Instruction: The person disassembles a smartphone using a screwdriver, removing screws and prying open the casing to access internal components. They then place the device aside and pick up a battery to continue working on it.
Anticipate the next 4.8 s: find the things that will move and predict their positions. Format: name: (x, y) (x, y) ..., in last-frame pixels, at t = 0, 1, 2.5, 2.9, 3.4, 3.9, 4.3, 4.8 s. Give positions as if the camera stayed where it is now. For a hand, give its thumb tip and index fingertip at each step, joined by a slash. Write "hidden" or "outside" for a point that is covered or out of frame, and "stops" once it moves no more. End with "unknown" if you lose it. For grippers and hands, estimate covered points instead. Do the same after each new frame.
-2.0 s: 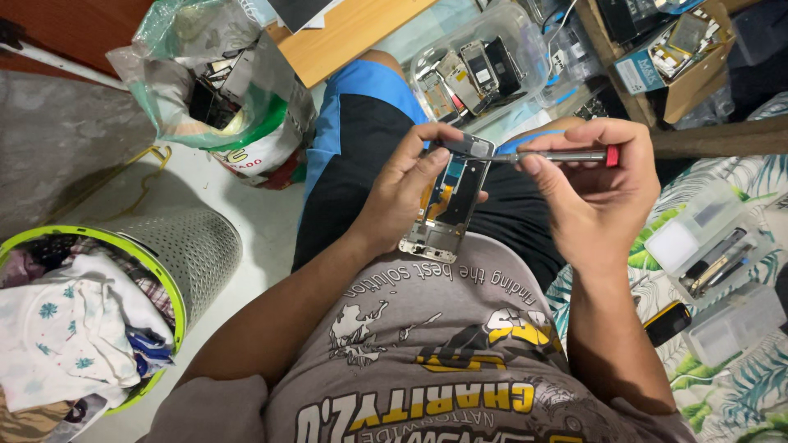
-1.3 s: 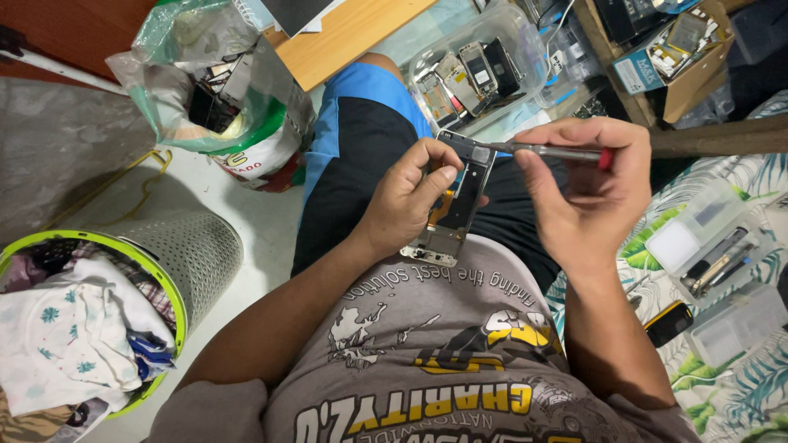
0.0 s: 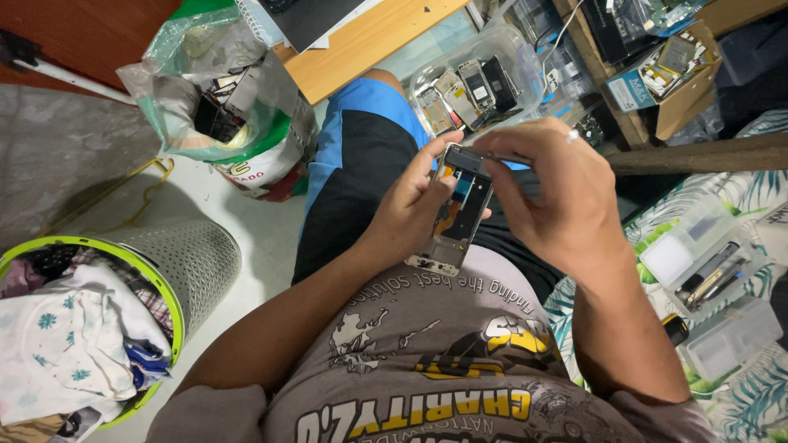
silver precision screwdriver with red cap: (512, 158) (492, 147) (493, 145) (495, 144) (502, 144) (544, 158) (547, 174) (564, 168)
left hand: (450, 177)/(461, 136) (448, 178)/(462, 139) (446, 174)/(458, 137) (446, 173)/(457, 136) (446, 169)/(457, 134) (448, 173)/(458, 130) (461, 181)/(467, 171) (466, 189)/(466, 185)
right hand: (491, 160)/(500, 139) (476, 157)/(487, 125) (473, 160)/(493, 116) (475, 154)/(495, 118) (485, 161)/(508, 122) (518, 162)/(558, 138) (526, 183)/(570, 161) (540, 169)/(585, 160)

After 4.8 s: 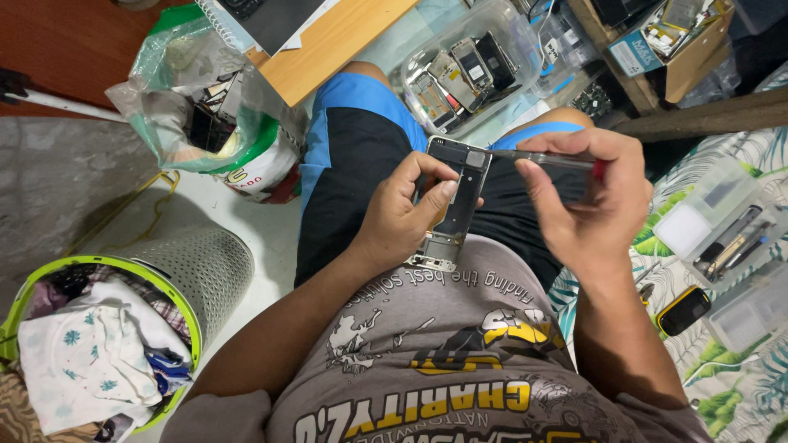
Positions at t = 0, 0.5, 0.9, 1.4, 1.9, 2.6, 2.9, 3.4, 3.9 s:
opened smartphone frame with orange flex cable: (452, 206) (449, 205) (450, 209) (444, 192) (441, 166) (446, 160) (440, 107) outside outside
silver precision screwdriver with red cap: (549, 158) (539, 149) (518, 145) (516, 127) (510, 97) (513, 85) (520, 16) outside outside
small black phone speaker module with silver plate: (462, 154) (461, 153) (464, 157) (455, 139) (451, 109) (456, 103) (451, 46) outside outside
left hand: (453, 186)/(454, 181) (446, 185)/(432, 123) (452, 204)/(449, 139) (446, 189)/(437, 115) (437, 163)/(428, 89) (443, 158)/(436, 82) (441, 97)/(444, 29) outside outside
right hand: (526, 160)/(570, 148) (502, 150)/(533, 126) (500, 155)/(516, 120) (498, 134)/(516, 106) (494, 109)/(518, 80) (493, 94)/(520, 60) (494, 24)/outside outside outside

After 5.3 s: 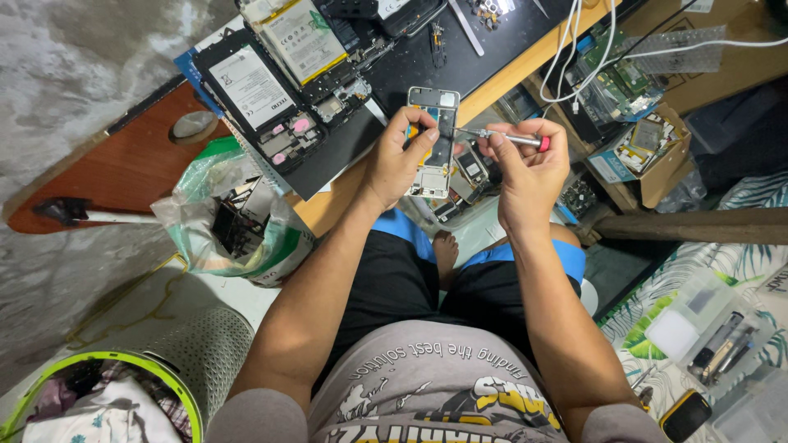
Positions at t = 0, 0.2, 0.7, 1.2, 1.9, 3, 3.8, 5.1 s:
silver precision screwdriver with red cap: (506, 137) (511, 126) (509, 115) (499, 113) (482, 88) (476, 87) (476, 99) (474, 89)
left hand: (436, 132)/(434, 127) (436, 138)/(437, 122) (430, 138)/(432, 100) (427, 136)/(426, 95) (424, 133)/(426, 97) stops
right hand: (498, 135)/(524, 125) (499, 123)/(530, 114) (496, 117)/(526, 103) (487, 115)/(509, 100) (467, 97)/(487, 81) (468, 98)/(492, 97) (468, 101)/(484, 98) (464, 96)/(475, 87)

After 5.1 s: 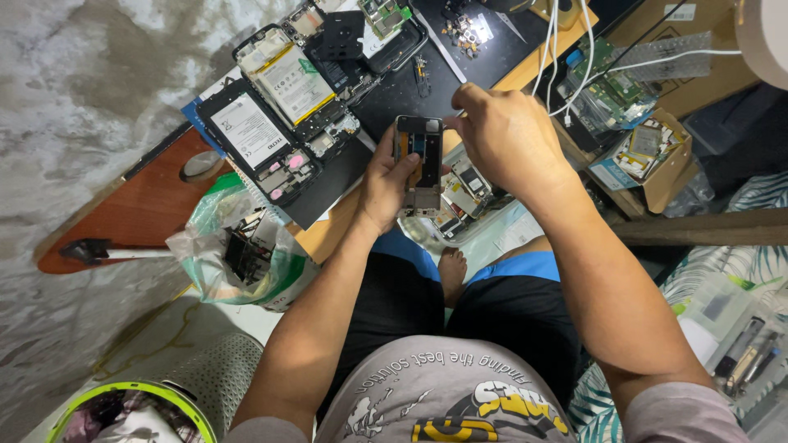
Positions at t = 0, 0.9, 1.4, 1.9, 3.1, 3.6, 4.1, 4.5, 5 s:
silver precision screwdriver with red cap: (461, 114) (455, 124) (457, 126) (485, 139) (485, 128) (461, 103) (450, 99) hidden hidden
left hand: (417, 155)/(422, 125) (416, 154)/(417, 120) (419, 155)/(406, 108) (419, 148)/(418, 123) (420, 148)/(424, 140) (415, 150)/(415, 115) stops
right hand: (452, 121)/(461, 112) (455, 131)/(456, 109) (457, 133)/(454, 115) (466, 140)/(476, 135) (476, 127)/(485, 124) (458, 108)/(472, 102) (441, 98)/(439, 90) stops

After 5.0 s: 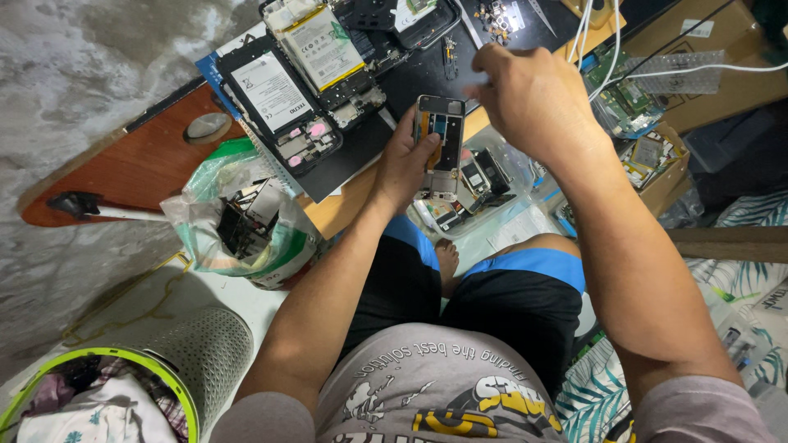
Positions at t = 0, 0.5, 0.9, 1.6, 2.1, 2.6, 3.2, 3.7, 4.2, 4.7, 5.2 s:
opened smartphone frame with orange flex cable: (438, 148) (440, 148) (437, 146) (440, 148) (440, 147) (439, 148) (442, 148) (441, 165) (442, 164) (442, 152) (439, 151)
silver precision screwdriver with red cap: hidden hidden (488, 93) (512, 133) (515, 142) (539, 127) (488, 113) (430, 97) (427, 93) (468, 90) (484, 122)
left hand: (437, 136)/(438, 103) (439, 134)/(440, 101) (436, 137)/(436, 101) (443, 138)/(446, 118) (441, 137)/(441, 130) (434, 140)/(414, 88) (435, 135)/(431, 97) (436, 133)/(429, 98) (438, 132)/(431, 95) (434, 138)/(429, 99) (435, 138)/(427, 99)
right hand: (474, 86)/(476, 71) (481, 92)/(483, 74) (485, 98)/(485, 75) (498, 133)/(508, 128) (505, 138)/(512, 134) (557, 120)/(560, 112) (471, 117)/(478, 113) (427, 109)/(440, 102) (427, 107)/(438, 97) (456, 110)/(464, 104) (463, 128)/(470, 118)

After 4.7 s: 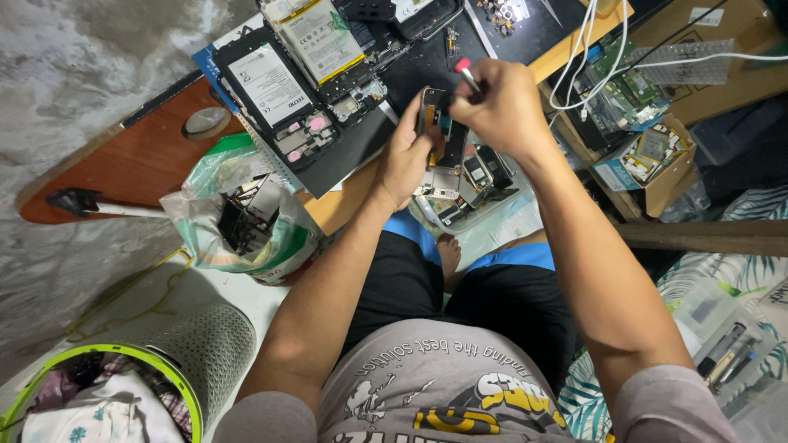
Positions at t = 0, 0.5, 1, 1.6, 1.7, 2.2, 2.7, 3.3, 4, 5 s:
silver precision screwdriver with red cap: (472, 81) (488, 114) (450, 106) (437, 112) (444, 103) (481, 91) (491, 110) (520, 122) (544, 128) (501, 140)
small black phone speaker module with silver plate: hidden (447, 100) hidden hidden hidden (448, 105) (450, 109) (483, 115) (517, 126) (467, 140)
right hand: (459, 102)/(467, 96) (466, 120)/(474, 110) (441, 110)/(443, 89) (438, 123)/(438, 99) (445, 114)/(443, 94) (462, 95)/(467, 89) (467, 113)/(472, 101) (494, 124)/(502, 124) (522, 125)/(521, 119) (471, 153)/(477, 138)

